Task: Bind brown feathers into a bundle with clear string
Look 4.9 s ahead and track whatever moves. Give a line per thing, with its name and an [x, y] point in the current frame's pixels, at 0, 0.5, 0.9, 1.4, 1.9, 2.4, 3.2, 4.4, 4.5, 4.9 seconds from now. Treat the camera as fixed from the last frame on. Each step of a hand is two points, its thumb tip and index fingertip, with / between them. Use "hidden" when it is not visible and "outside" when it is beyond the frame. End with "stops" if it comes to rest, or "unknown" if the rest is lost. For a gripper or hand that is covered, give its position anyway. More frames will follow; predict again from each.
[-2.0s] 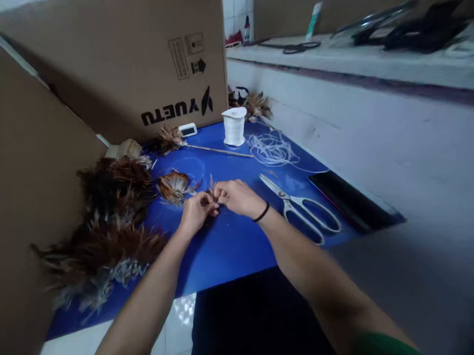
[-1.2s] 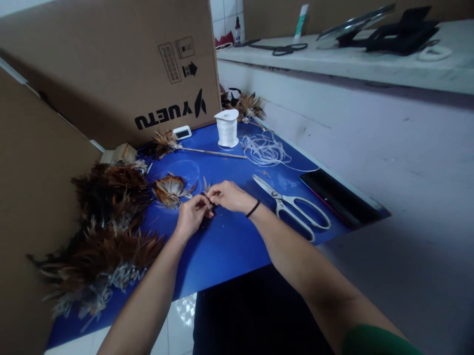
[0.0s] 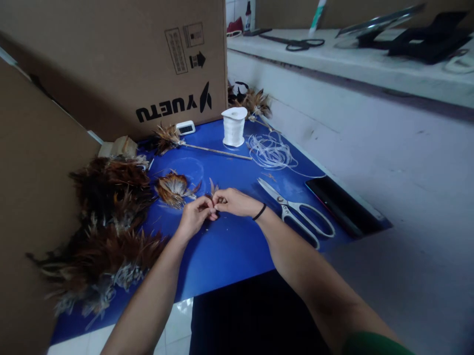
left hand: [218, 208]/[212, 209] [217, 208]/[212, 209] [217, 207]/[212, 208] [218, 207]/[213, 208] [217, 207]/[212, 208] [217, 207]/[211, 209] [217, 206]/[209, 207] [214, 205]/[206, 206] stops

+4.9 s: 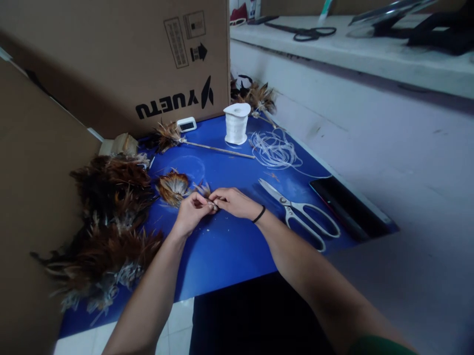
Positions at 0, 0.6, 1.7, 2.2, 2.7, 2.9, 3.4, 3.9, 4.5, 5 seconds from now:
small brown feather bundle: [207, 194] [208, 194] [211, 195] [213, 191] [215, 190] [217, 188] [217, 186] [214, 186] [209, 188] [204, 192]
left hand: [216, 205]/[205, 204] [213, 203]/[206, 203] [211, 201]/[203, 201] [211, 200]/[201, 200] [210, 199]/[199, 199] [209, 199]/[197, 199] [207, 196]/[193, 197] [206, 197]/[200, 192] [209, 198]/[210, 197] [203, 197]/[201, 196]
right hand: [216, 202]/[209, 204] [217, 200]/[215, 206] [215, 200]/[213, 202] [215, 199]/[216, 200] [215, 198]/[216, 198] [215, 198]/[217, 197] [216, 195]/[218, 195] [216, 197]/[215, 198] [212, 197]/[209, 201] [213, 197]/[212, 196]

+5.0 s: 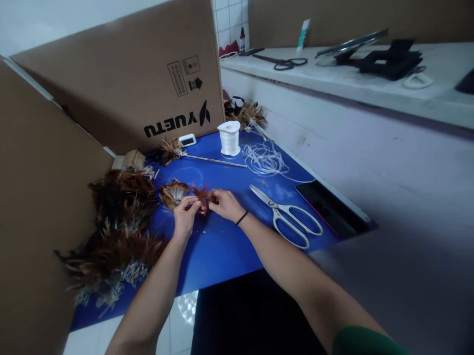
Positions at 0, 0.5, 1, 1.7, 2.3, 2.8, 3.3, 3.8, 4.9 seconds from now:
small brown feather bundle: [201, 198] [203, 197] [203, 193] [208, 194] [205, 193] [197, 191] [134, 257] [135, 259] hidden
left hand: [200, 202]/[199, 201] [199, 201]/[197, 200] [202, 200]/[200, 198] [206, 202]/[208, 202] [204, 202]/[204, 201] [199, 201]/[199, 201] [136, 274]/[136, 270] [155, 273]/[151, 265] [152, 252]/[147, 244]

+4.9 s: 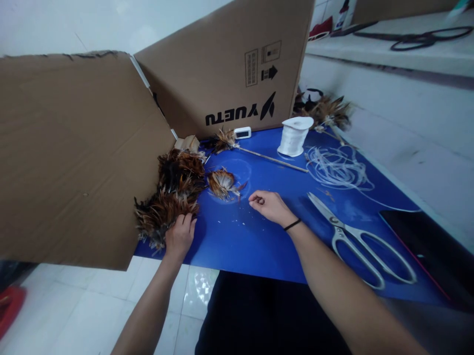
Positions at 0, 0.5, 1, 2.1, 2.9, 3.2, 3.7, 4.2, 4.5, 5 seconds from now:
left hand: [194, 222]/[191, 215] [189, 194]/[174, 181] unknown
right hand: [253, 204]/[250, 203] [253, 204]/[250, 203] [253, 204]/[250, 204] [254, 204]/[250, 203] [254, 202]/[250, 202] [253, 202]/[250, 202] [242, 197]/[246, 195] [239, 193]/[241, 194] stops

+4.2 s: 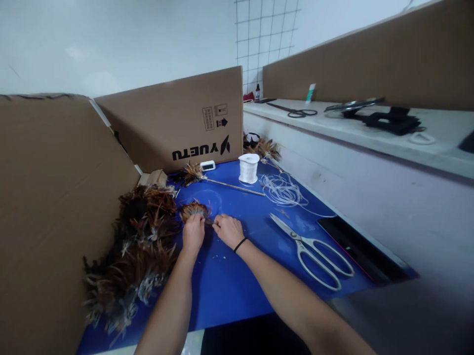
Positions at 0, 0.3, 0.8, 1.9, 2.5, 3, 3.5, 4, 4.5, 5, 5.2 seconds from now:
small brown feather bundle: [208, 221] [209, 221] [205, 219] [214, 218] [215, 217] [214, 211] [215, 210] [220, 212] [224, 209] [224, 209] [228, 208]
left hand: [203, 219]/[205, 220] [203, 218]/[205, 219] [200, 216]/[198, 213] [206, 216]/[204, 218] [220, 222]/[219, 224] [219, 220]/[214, 221] [218, 221]/[212, 221] [220, 223]/[212, 219] [222, 223]/[217, 219] [222, 225]/[219, 222] [219, 222]/[215, 219]
right hand: [214, 225]/[216, 225] [215, 225]/[216, 225] [217, 226]/[217, 227] [223, 216]/[225, 219] [220, 215]/[221, 218] [216, 220]/[220, 218] [217, 220]/[220, 218] [218, 224]/[218, 220] [220, 215]/[225, 220] [219, 216]/[225, 221] [223, 214]/[228, 217]

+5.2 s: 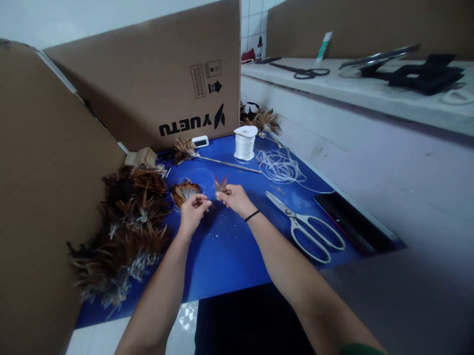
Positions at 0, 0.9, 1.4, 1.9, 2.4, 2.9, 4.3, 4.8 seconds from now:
small brown feather bundle: [221, 187] [216, 192] [215, 192] [214, 191] [213, 191] [192, 190] [208, 192] [209, 193]
left hand: [211, 202]/[207, 199] [210, 198]/[214, 203] [214, 203]/[216, 208] [212, 201]/[213, 206] [211, 201]/[213, 205] [197, 194]/[198, 195] [207, 199]/[208, 204] [209, 200]/[209, 206]
right hand: [215, 194]/[220, 197] [212, 199]/[217, 201] [211, 201]/[214, 200] [212, 198]/[213, 197] [213, 197]/[214, 194] [213, 206]/[215, 206] [213, 198]/[210, 200] [211, 199]/[210, 202]

